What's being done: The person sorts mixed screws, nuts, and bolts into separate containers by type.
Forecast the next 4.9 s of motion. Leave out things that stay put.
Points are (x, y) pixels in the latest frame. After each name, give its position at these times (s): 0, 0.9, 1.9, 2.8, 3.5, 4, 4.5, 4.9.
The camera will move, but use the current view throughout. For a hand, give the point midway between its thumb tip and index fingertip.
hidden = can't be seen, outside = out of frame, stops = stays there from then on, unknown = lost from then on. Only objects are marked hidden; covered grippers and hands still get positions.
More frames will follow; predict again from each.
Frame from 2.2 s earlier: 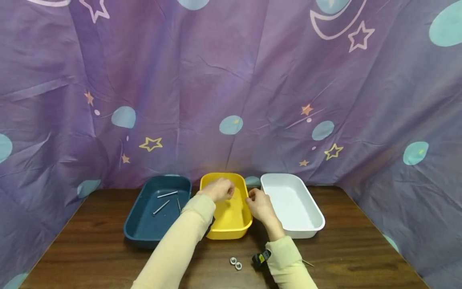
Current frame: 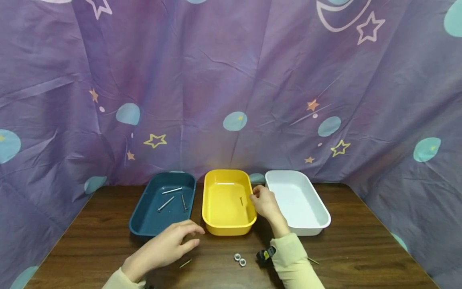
small brass screw: (186, 263) (184, 263) (187, 272) (199, 256) (218, 216) (223, 200) (228, 192) (231, 190)
left hand: (211, 235) (190, 260) (189, 270) (202, 253) (222, 216) (227, 200) (231, 191) (233, 189)

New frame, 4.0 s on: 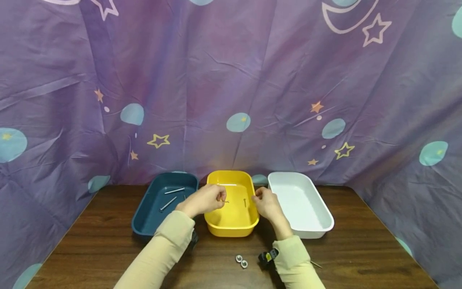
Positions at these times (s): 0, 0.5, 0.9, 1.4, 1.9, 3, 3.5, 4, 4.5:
small brass screw: (226, 201) (231, 193) (233, 191) (232, 204) stops
left hand: (230, 201) (234, 192) (236, 190) (239, 189) (234, 187) (216, 195) stops
right hand: (260, 194) (260, 195) (260, 195) (260, 195) (260, 194) (261, 195) (260, 191) (276, 182) (303, 215)

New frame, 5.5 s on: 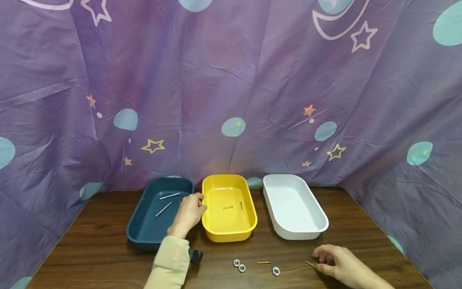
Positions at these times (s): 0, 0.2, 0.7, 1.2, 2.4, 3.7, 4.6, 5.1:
small brass screw: (311, 264) (312, 264) (311, 266) (309, 267) (282, 231) (224, 204) (219, 191) (219, 207)
right hand: (319, 260) (322, 265) (322, 267) (319, 267) (291, 232) (235, 202) (230, 191) (226, 196)

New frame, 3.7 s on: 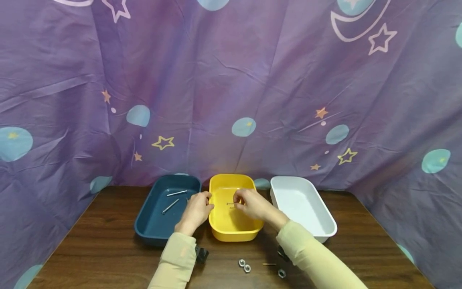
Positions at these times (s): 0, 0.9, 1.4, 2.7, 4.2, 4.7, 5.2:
small brass screw: (232, 204) (227, 191) (226, 207) stops
right hand: (242, 202) (238, 191) (233, 196) (244, 203) (277, 244) (279, 255) (279, 261)

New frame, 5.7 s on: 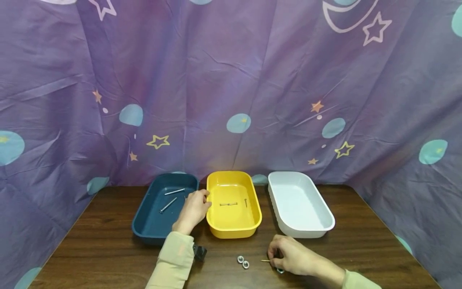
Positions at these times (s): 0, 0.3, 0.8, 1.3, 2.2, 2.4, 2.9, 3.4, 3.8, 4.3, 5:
small brass screw: (266, 260) (266, 258) (265, 253) (259, 234) (244, 203) (239, 197) (234, 186) (233, 185) (230, 199) stops
right hand: (277, 258) (278, 257) (276, 252) (269, 235) (254, 204) (249, 198) (243, 187) (243, 186) (239, 186) (237, 186) (247, 180)

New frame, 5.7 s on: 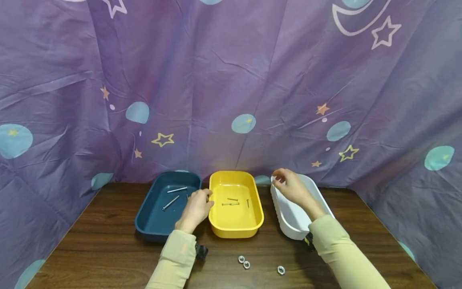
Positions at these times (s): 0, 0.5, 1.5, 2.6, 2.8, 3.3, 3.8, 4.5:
left hand: (220, 195) (220, 195) (220, 194) (249, 244) (247, 256) (248, 260) (248, 261) (246, 262)
right hand: (278, 177) (309, 182) (325, 195) (326, 200) stops

